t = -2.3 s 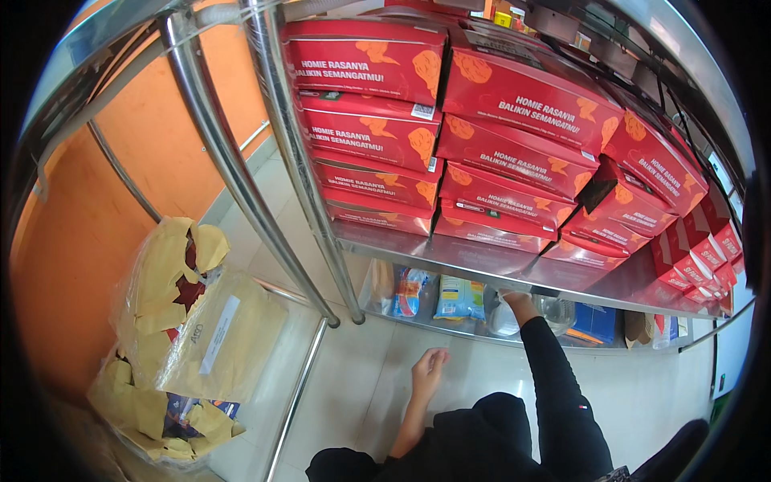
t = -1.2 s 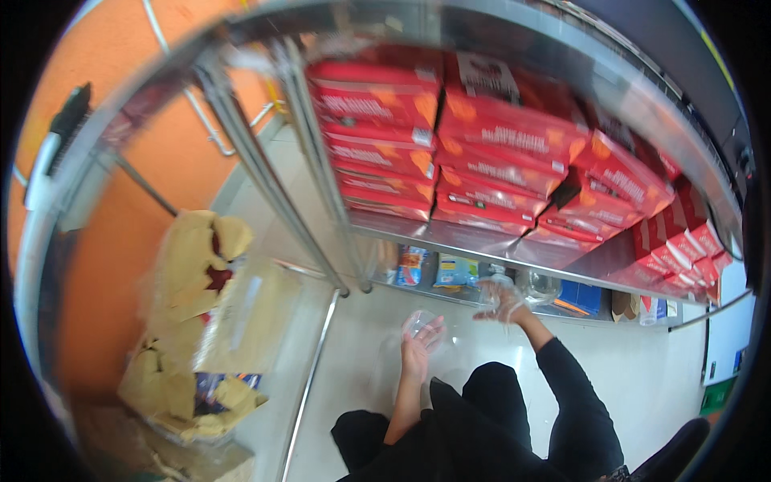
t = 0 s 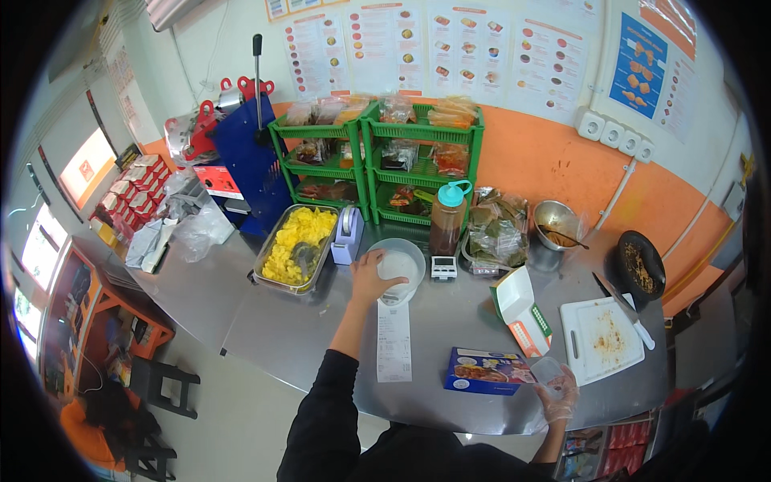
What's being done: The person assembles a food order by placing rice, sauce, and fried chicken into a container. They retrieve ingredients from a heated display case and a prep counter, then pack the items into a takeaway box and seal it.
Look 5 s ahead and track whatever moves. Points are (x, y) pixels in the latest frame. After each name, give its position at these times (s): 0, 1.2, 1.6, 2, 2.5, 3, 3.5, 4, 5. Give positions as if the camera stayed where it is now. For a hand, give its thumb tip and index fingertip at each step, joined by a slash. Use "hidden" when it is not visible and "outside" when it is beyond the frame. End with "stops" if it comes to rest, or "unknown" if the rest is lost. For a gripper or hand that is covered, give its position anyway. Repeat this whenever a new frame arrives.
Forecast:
small clear plastic tub: (395, 268) (495, 318) (479, 261) (399, 266) stops
left hand: (406, 282)/(381, 252) (487, 329)/(518, 269) (467, 284)/(471, 227) (398, 283)/(390, 242) (383, 277)/(366, 239) (378, 300)/(375, 281) stops
right hand: (536, 390)/(552, 384) (568, 367)/(578, 361) (585, 373)/(591, 374) (561, 364)/(567, 362) (446, 305)/(457, 277) (401, 313)/(433, 290) stops

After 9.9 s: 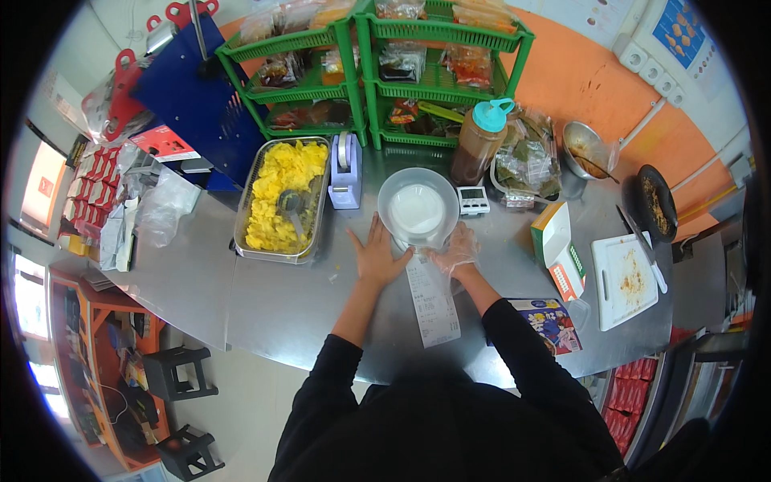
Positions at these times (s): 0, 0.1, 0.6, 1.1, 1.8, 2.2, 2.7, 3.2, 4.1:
left hand: (411, 249)/(385, 216) (410, 248)/(385, 215) (371, 232)/(364, 217) (621, 321)/(626, 308) (684, 333)/(686, 324) (690, 317)/(691, 311) (688, 292)/(690, 289) stops
right hand: (423, 253)/(452, 224) (424, 255)/(449, 223) (610, 325)/(604, 327) (684, 420)/(688, 420) (709, 386)/(714, 381) unknown

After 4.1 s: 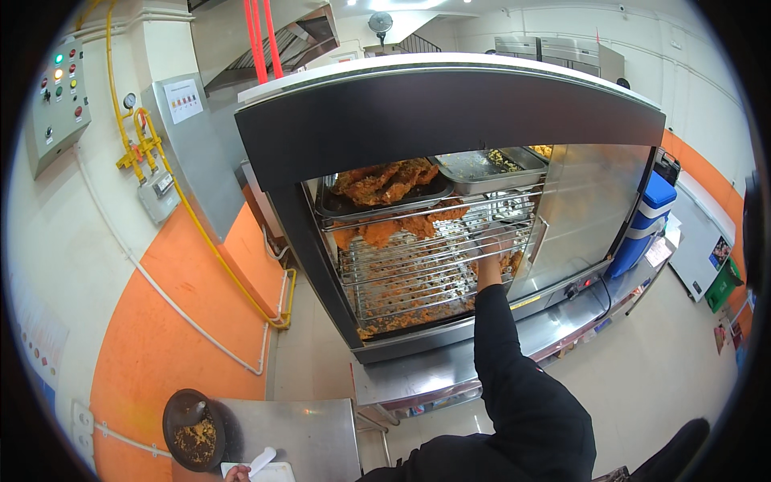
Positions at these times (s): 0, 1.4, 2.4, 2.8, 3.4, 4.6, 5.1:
small steel food pan: (494, 235) (420, 299) hidden hidden hidden hidden hidden
left hand: (242, 475)/(241, 471) (379, 310)/(381, 308) unknown
right hand: (498, 225)/(493, 223) (473, 300)/(470, 290) outside unknown

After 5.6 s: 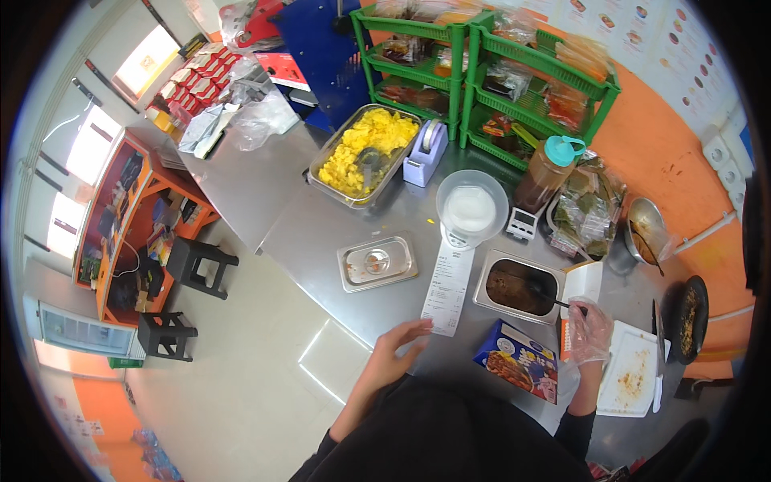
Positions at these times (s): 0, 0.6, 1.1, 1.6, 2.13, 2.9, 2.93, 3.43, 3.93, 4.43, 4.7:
small steel food pan: (520, 288) (516, 289) (517, 297) (523, 300) (525, 308) (529, 299) (529, 299) (523, 282) stops
black serving spoon: (557, 301) (533, 298) (546, 296) (549, 294) (533, 309) (535, 306) (534, 306) (540, 283) (546, 276) (545, 278) (548, 283)
left hand: (424, 343)/(429, 319) (468, 305)/(467, 297) (469, 311)/(470, 302) (477, 320)/(481, 302) (480, 323)/(486, 303) (489, 317)/(493, 294) (489, 317)/(492, 294) (480, 294)/(481, 274) (381, 258)/(384, 259) (358, 281)/(360, 277) (407, 277)/(413, 267)
right hand: (576, 309)/(576, 303) (543, 316)/(540, 305) (557, 315)/(556, 308) (568, 318)/(565, 304) (547, 320)/(544, 315) (548, 312)/(547, 311) (549, 312)/(548, 310) (556, 288)/(553, 288) (560, 283)/(559, 281) (561, 286)/(560, 284) (563, 291)/(564, 291)

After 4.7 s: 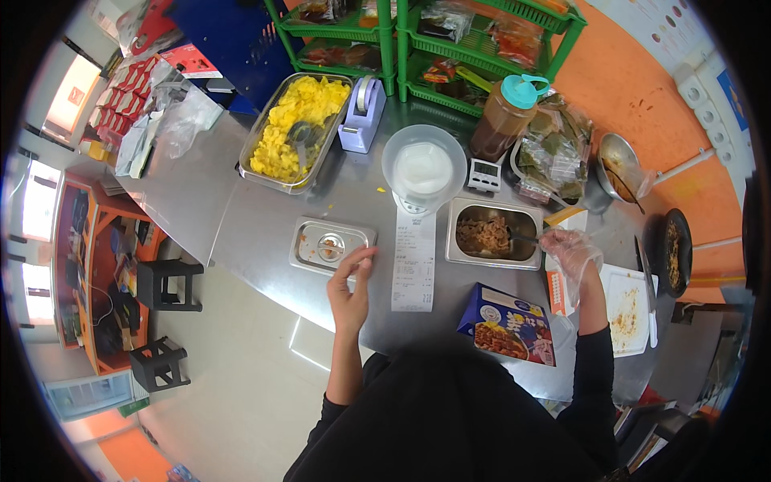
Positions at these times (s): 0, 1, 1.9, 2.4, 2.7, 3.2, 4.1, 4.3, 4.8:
small steel food pan: (494, 234) (489, 222) (483, 222) (483, 222) (483, 222) (489, 226) (489, 244) (496, 243) (501, 237)
black serving spoon: (524, 237) (517, 240) (446, 155) (443, 156) (451, 152) (509, 225) (503, 253) (486, 257) (504, 253)
left hand: (366, 262)/(370, 249) (408, 202)/(432, 201) (399, 177)/(398, 164) (397, 172)/(397, 160) (385, 188)/(384, 172) (448, 247)/(443, 230) (450, 277)/(446, 264) (454, 277)/(450, 262) (462, 265)/(460, 249)
right hand: (541, 243)/(542, 242) (533, 244)/(533, 243) (475, 164)/(476, 159) (479, 177)/(473, 165) (487, 161)/(490, 158) (538, 230)/(540, 225) (520, 266)/(520, 253) (503, 272)/(503, 266) (520, 258)/(511, 254)

